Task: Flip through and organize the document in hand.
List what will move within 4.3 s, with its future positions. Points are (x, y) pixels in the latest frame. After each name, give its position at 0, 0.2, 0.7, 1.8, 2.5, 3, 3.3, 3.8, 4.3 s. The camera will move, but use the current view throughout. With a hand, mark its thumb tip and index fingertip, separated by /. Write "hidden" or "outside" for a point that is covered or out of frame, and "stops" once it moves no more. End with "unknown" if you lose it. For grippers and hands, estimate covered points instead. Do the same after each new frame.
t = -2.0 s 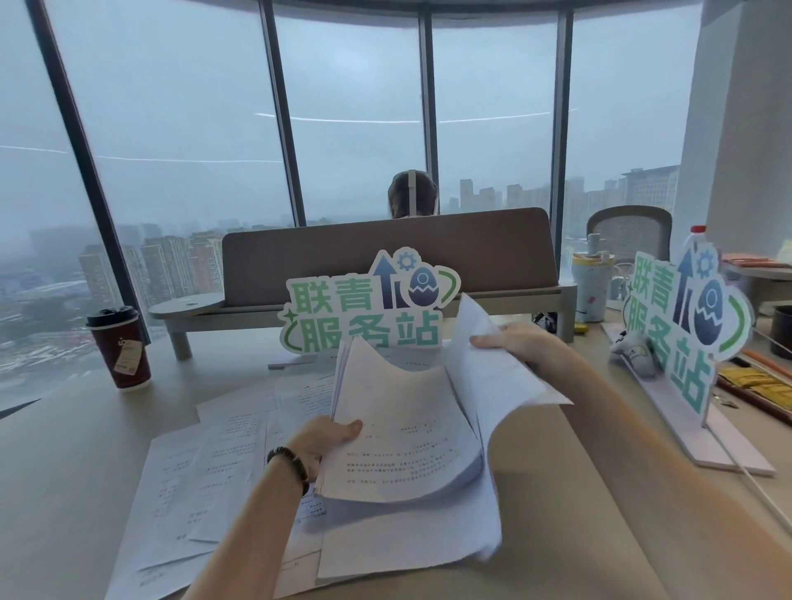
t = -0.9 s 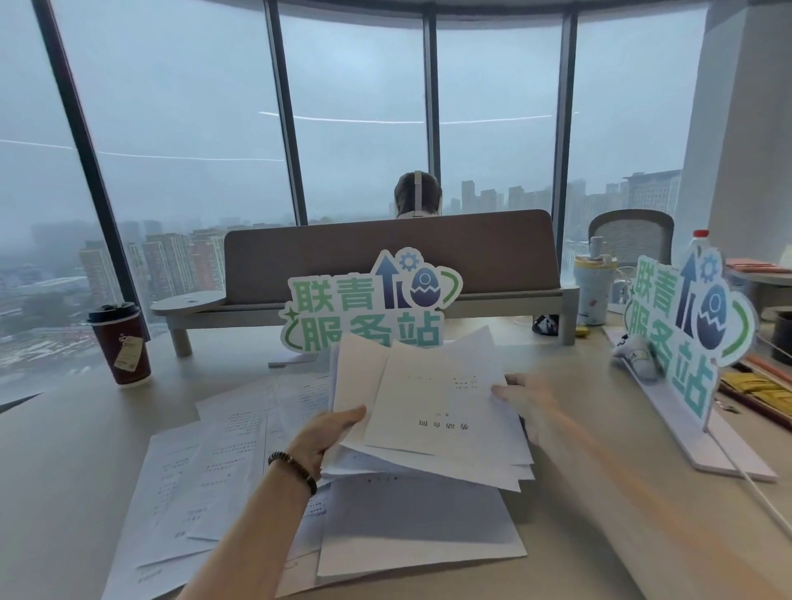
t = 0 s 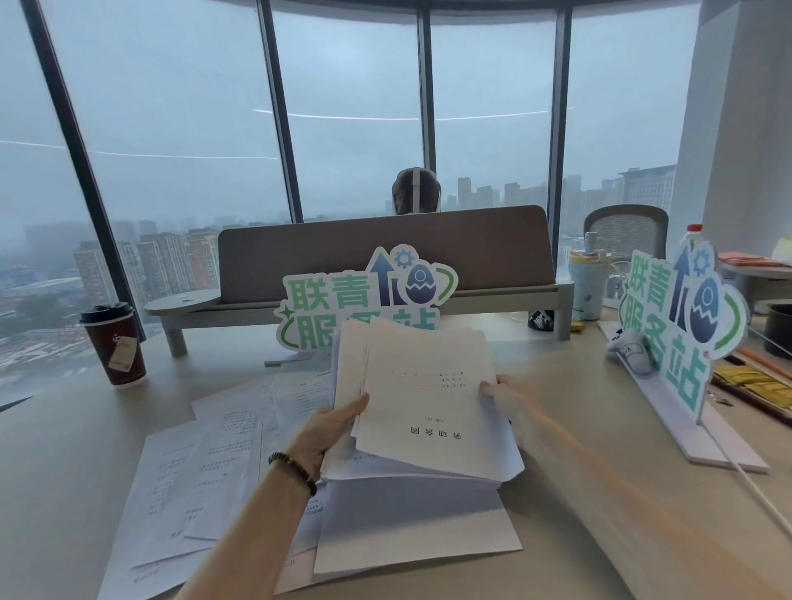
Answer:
stack of white documents: (421, 402) (418, 400) (416, 404) (402, 350) (385, 364) (381, 422) (403, 429) (381, 401) (363, 414)
loose printed text sheets: (415, 522) (415, 522) (415, 522) (415, 522) (415, 522) (415, 522) (434, 538) (434, 521) (447, 495)
left hand: (370, 397)/(376, 401) (370, 403)/(375, 400) (377, 410)/(379, 405) (365, 375)/(375, 370) (346, 370)/(352, 376) (348, 415)/(331, 427) (371, 420)/(357, 431) (342, 397)/(347, 408) (329, 410)/(321, 425)
right hand: (481, 391)/(475, 391) (480, 391)/(473, 390) (464, 398)/(454, 388) (454, 329)/(471, 296) (448, 380)/(429, 350) (460, 394)/(468, 389) (467, 408)/(473, 399) (465, 417)/(468, 416) (470, 400)/(470, 397)

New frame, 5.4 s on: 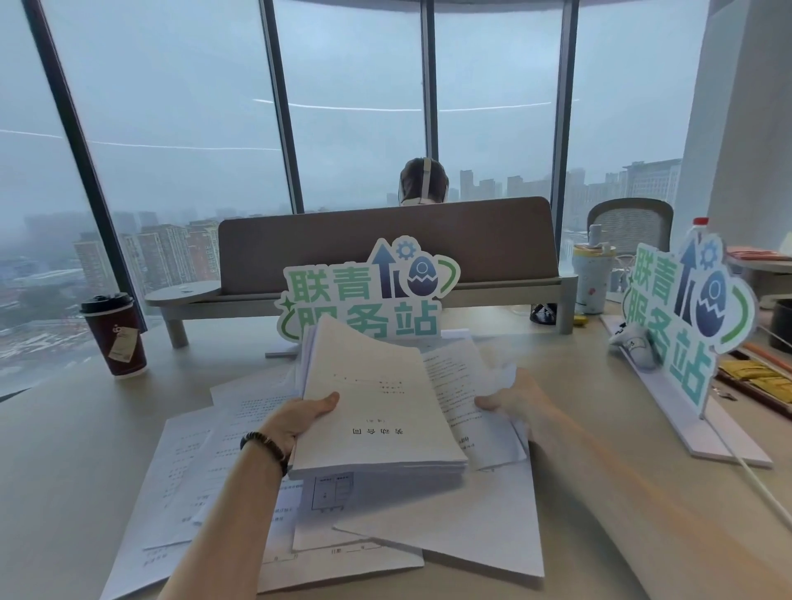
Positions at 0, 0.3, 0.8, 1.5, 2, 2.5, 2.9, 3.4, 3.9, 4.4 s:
stack of white documents: (374, 402) (376, 403) (376, 403) (378, 402) (379, 407) (385, 412) (370, 406) (379, 413) (395, 416) (414, 405)
loose printed text sheets: (476, 464) (481, 453) (482, 454) (483, 445) (490, 438) (492, 386) (492, 328) (440, 375) (440, 403) (454, 399)
left hand: (341, 399)/(340, 409) (341, 398)/(341, 409) (342, 396)/(341, 408) (345, 398)/(347, 409) (351, 403)/(345, 417) (349, 405)/(343, 420) (350, 399)/(345, 413) (350, 373)/(364, 390) (374, 399)/(375, 403) (354, 391)/(359, 398)
right hand: (475, 410)/(482, 388) (479, 402)/(487, 386) (471, 397)/(491, 384) (476, 400)/(482, 395) (484, 403)/(488, 395) (463, 328)/(475, 321) (482, 266)/(490, 262) (487, 343)/(489, 345) (481, 362)/(478, 375) (498, 364)/(499, 370)

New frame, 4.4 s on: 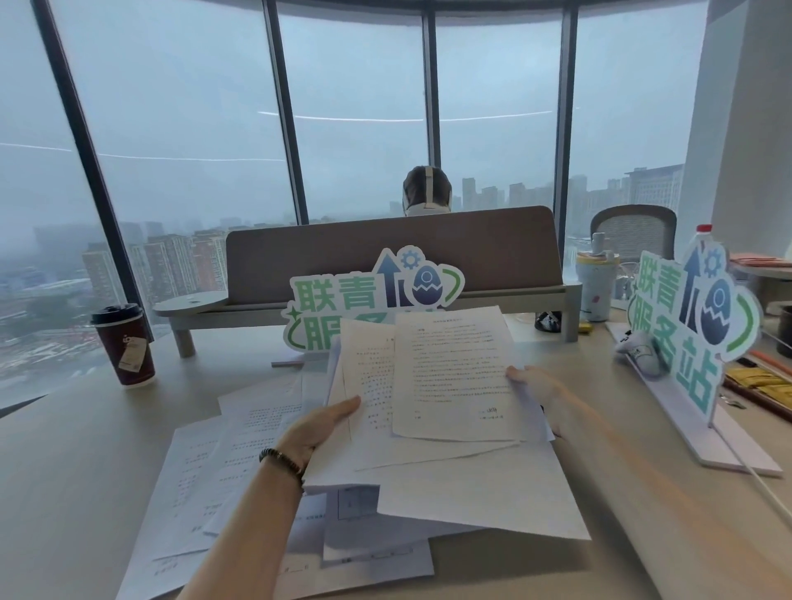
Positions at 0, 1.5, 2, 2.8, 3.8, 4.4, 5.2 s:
stack of white documents: (421, 414) (417, 441) (421, 396) (416, 326) (417, 342) (416, 345) (418, 350)
left hand: (361, 401)/(366, 407) (375, 406)/(385, 419) (376, 398)/(380, 383) (375, 361)/(381, 345) (373, 353)/(382, 352) stops
right hand: (503, 372)/(504, 378) (477, 408)/(474, 413) (466, 366)/(468, 372) (476, 325)/(471, 316) (433, 235)/(484, 144) (408, 201)/(405, 158) (386, 262)/(390, 213)

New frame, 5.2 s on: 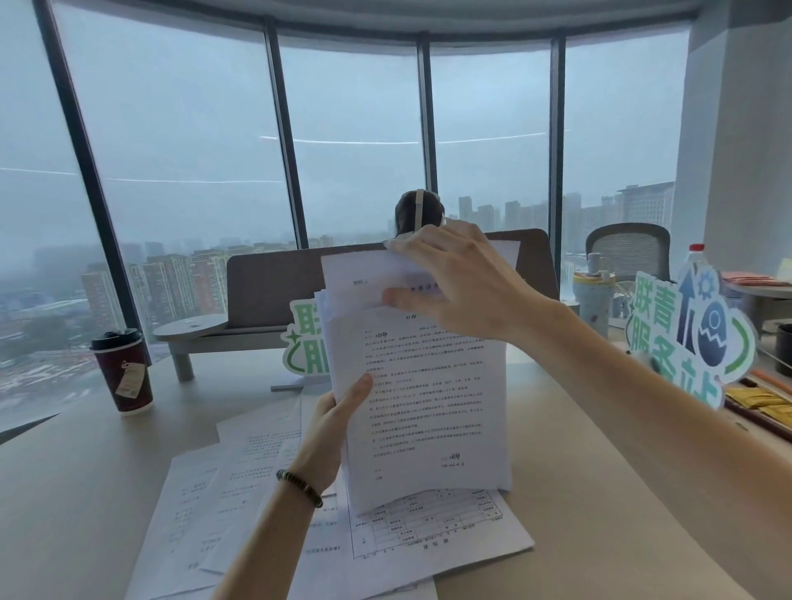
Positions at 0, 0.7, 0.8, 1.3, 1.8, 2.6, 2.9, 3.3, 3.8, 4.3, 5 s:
left hand: (371, 380)/(388, 378) (378, 390)/(387, 385) (380, 390)/(387, 383) (383, 396)/(387, 386) (380, 391)/(385, 384) (382, 385)/(378, 374) (383, 391)/(381, 381) stops
right hand: (385, 293)/(389, 242) (387, 310)/(369, 249) (383, 315)/(362, 263) (410, 286)/(407, 249) (459, 346)/(456, 345) (452, 361)/(469, 349) (431, 272)/(462, 196) (369, 287)/(355, 252) (360, 305)/(347, 265) (359, 303)/(337, 269) (446, 363)/(449, 353)

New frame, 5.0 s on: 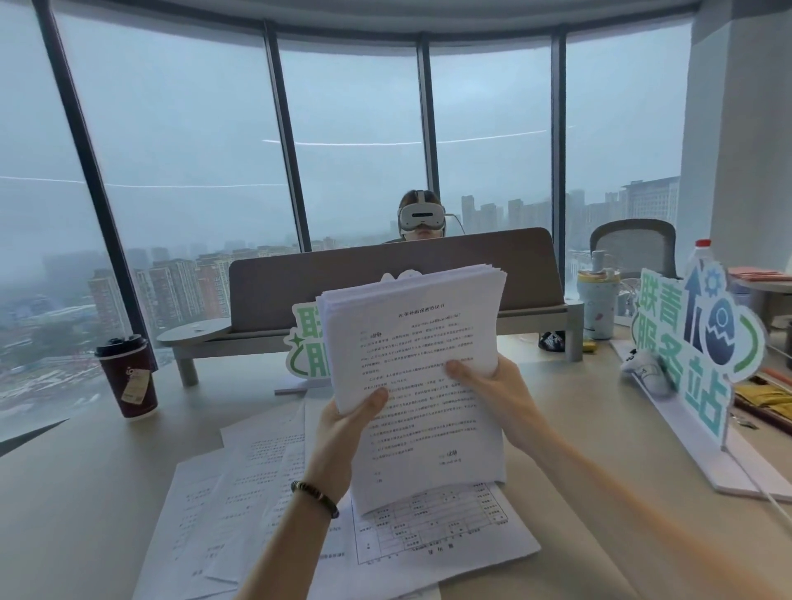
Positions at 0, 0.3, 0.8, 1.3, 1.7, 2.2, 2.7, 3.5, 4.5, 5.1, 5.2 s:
stack of white documents: (418, 384) (419, 376) (410, 404) (382, 454) (378, 436) (377, 452) (360, 439) (372, 460) (378, 465) (401, 482) (404, 478)
printed table form sheets: (439, 534) (439, 534) (439, 534) (451, 529) (478, 498) (462, 448) (476, 423) (467, 414) (470, 451) (447, 358) (444, 369)
left hand: (386, 396)/(385, 382) (389, 386)/(393, 382) (371, 395)/(376, 402) (347, 446)/(343, 456) (342, 429)/(348, 436) (343, 448)/(341, 455) (326, 432)/(330, 437) (355, 450)/(348, 456) (366, 450)/(367, 459) (359, 448)/(364, 451) (358, 444)/(362, 447)
right hand: (448, 366)/(451, 355) (452, 364)/(461, 353) (442, 380)/(444, 379) (461, 440)/(477, 423) (480, 442)/(483, 438) (476, 421)/(477, 422) (477, 397)/(487, 392) (489, 401)/(499, 401) (495, 412)/(496, 413) (473, 319)/(474, 318) (473, 340)/(480, 341)

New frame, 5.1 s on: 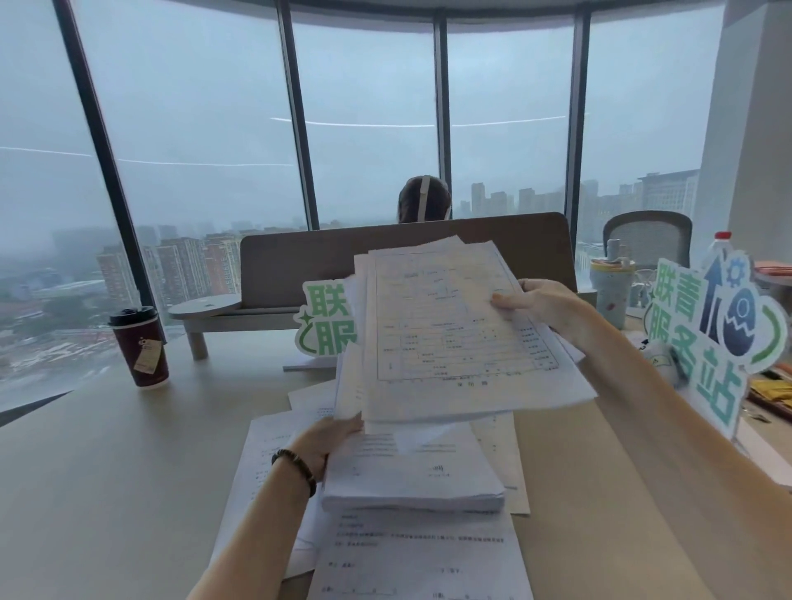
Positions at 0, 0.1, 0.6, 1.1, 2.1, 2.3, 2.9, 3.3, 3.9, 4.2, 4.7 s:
stack of white documents: (408, 458) (411, 455) (426, 435) (420, 416) (412, 356) (412, 358) (410, 358) (406, 384) (400, 432) (390, 418) (383, 422)
printed table form sheets: (464, 334) (460, 346) (431, 431) hidden hidden hidden hidden hidden hidden hidden hidden
sheets with signature lines: (418, 554) (418, 554) (418, 554) (418, 554) (418, 554) (418, 554) (418, 554) (418, 554) (442, 544) (452, 519) (486, 472)
left hand: (367, 424)/(373, 427) (367, 420)/(370, 423) (383, 412)/(386, 422) (380, 414)/(380, 407) (382, 388)/(384, 376) (377, 387)/(382, 377) (380, 383)/(385, 374) (368, 389)/(372, 392) (366, 429)/(359, 439) (359, 415)/(359, 424) (349, 421)/(348, 429)
right hand: (488, 299)/(490, 299) (486, 321)/(493, 322) (485, 419)/(486, 423) (471, 391)/(478, 393) (461, 367)/(469, 362) (459, 372)/(469, 362) (463, 375)/(463, 362) (456, 370)/(445, 375) (469, 433)/(481, 402) (478, 425)/(492, 411) (508, 406)/(507, 408)

